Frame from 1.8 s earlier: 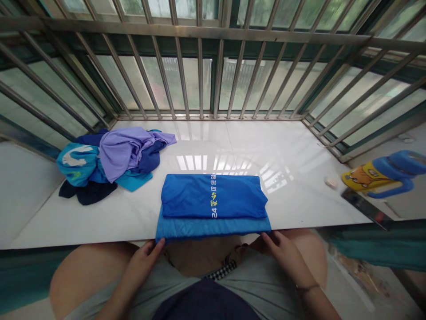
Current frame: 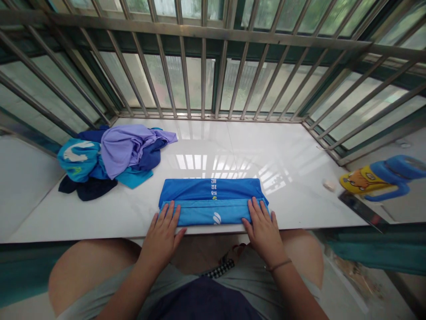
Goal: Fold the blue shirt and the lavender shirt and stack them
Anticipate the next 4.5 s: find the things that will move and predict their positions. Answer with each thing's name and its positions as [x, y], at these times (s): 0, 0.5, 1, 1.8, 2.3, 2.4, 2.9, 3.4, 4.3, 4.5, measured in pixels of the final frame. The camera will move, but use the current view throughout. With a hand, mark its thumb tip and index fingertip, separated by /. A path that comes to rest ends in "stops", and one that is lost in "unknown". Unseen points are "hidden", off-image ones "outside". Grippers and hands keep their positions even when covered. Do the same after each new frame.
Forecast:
blue shirt with white and yellow lettering: [213, 202] [224, 199] [229, 199] [239, 196] [224, 190] [217, 198] stops
left hand: [183, 226]/[181, 206] [195, 235]/[197, 214] [182, 216]/[181, 206] [190, 217]/[202, 210] [194, 212]/[202, 206] [191, 211]/[200, 205] [189, 208]/[194, 203] [190, 211]/[195, 210] [193, 193]/[196, 188] [195, 187]/[198, 184]
right hand: [245, 218]/[247, 200] [258, 203]/[261, 189] [273, 192]/[280, 192] [281, 184]/[285, 184] [216, 194]/[211, 191] [202, 205]/[197, 204] [204, 222]/[200, 211] [197, 220]/[196, 210] [197, 223]/[193, 219] [196, 224]/[191, 219]

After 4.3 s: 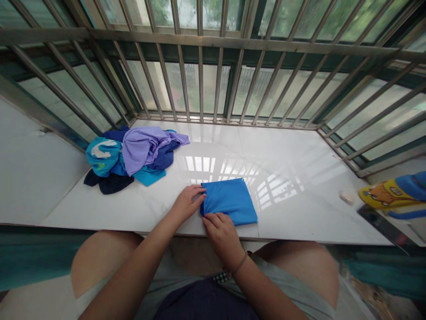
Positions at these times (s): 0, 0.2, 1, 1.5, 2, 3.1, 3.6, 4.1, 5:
blue shirt with white and yellow lettering: [229, 202] [231, 201] [234, 198] [279, 173] [318, 179] stops
lavender shirt: [146, 147] [146, 147] [146, 147] [146, 147] [146, 147] [146, 147] [168, 180] [207, 238] [219, 207]
left hand: [203, 195]/[206, 190] [205, 189]/[208, 186] [203, 205]/[205, 200] [199, 201]/[200, 195] [199, 201]/[200, 194] [130, 171]/[132, 168] unknown
right hand: [206, 225]/[202, 220] [205, 226]/[200, 220] [209, 227]/[204, 223] [255, 185]/[251, 184] [295, 186]/[290, 187] [265, 212]/[262, 208] [249, 220]/[250, 204] [247, 237]/[233, 235] [251, 185]/[249, 178]

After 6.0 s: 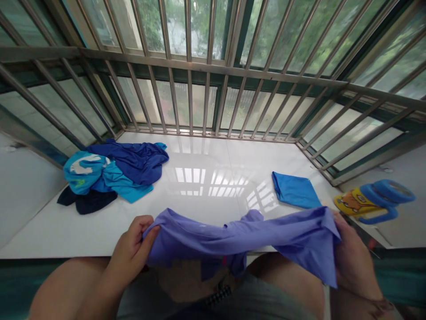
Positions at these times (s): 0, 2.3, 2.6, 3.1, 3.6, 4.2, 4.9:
lavender shirt: [236, 238] [208, 225] [207, 222] [208, 216] [206, 217] [207, 217] [201, 216]
right hand: [313, 215]/[307, 212] [305, 174]/[304, 174] [253, 173]/[254, 164] [223, 226]/[225, 208] [266, 201]/[270, 199] [278, 205]/[277, 208] [244, 242]/[236, 241]

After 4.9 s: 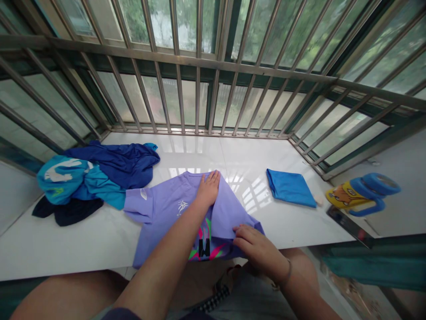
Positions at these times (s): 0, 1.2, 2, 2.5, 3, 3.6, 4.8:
left hand: [219, 184]/[221, 174] [222, 186]/[223, 177] [222, 185]/[223, 177] [222, 185]/[223, 177] [222, 185]/[223, 177] [222, 186]/[223, 177] [232, 185]/[230, 173]
right hand: [241, 244]/[233, 243] [264, 222]/[262, 222] [264, 220]/[263, 217] [252, 224]/[256, 219] [255, 222]/[254, 217] [250, 222]/[254, 208] [233, 214]/[242, 201]

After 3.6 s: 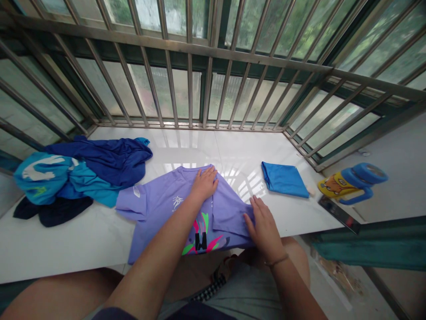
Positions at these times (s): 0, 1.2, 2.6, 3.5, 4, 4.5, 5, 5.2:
lavender shirt: [193, 212] [200, 210] [208, 215] [205, 214] [205, 215] [210, 212] stops
left hand: [217, 180]/[218, 171] [227, 179]/[225, 167] [176, 245]/[177, 233] [148, 225]/[156, 220] [146, 224]/[154, 221] [187, 176]/[182, 178] stops
right hand: [246, 215]/[249, 201] [229, 208]/[238, 195] [232, 208]/[241, 195] [198, 218]/[195, 210] [197, 203]/[196, 199] [190, 185]/[190, 175] stops

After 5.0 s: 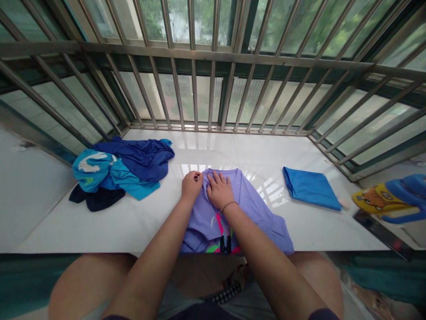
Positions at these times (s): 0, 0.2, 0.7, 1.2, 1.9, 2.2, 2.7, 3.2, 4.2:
left hand: [201, 174]/[200, 176] [204, 174]/[201, 174] [199, 172]/[201, 175] [196, 171]/[199, 175] [200, 177]/[204, 177] [205, 193]/[206, 182] [207, 240]/[209, 233] [197, 245]/[207, 237] [162, 222]/[166, 222]
right hand: [208, 186]/[207, 175] [208, 186]/[207, 174] [208, 180]/[210, 178] [210, 172]/[212, 175] [207, 170]/[209, 168] [210, 168]/[210, 168] [211, 171]/[209, 168] [210, 170]/[209, 169] [206, 170]/[208, 169]

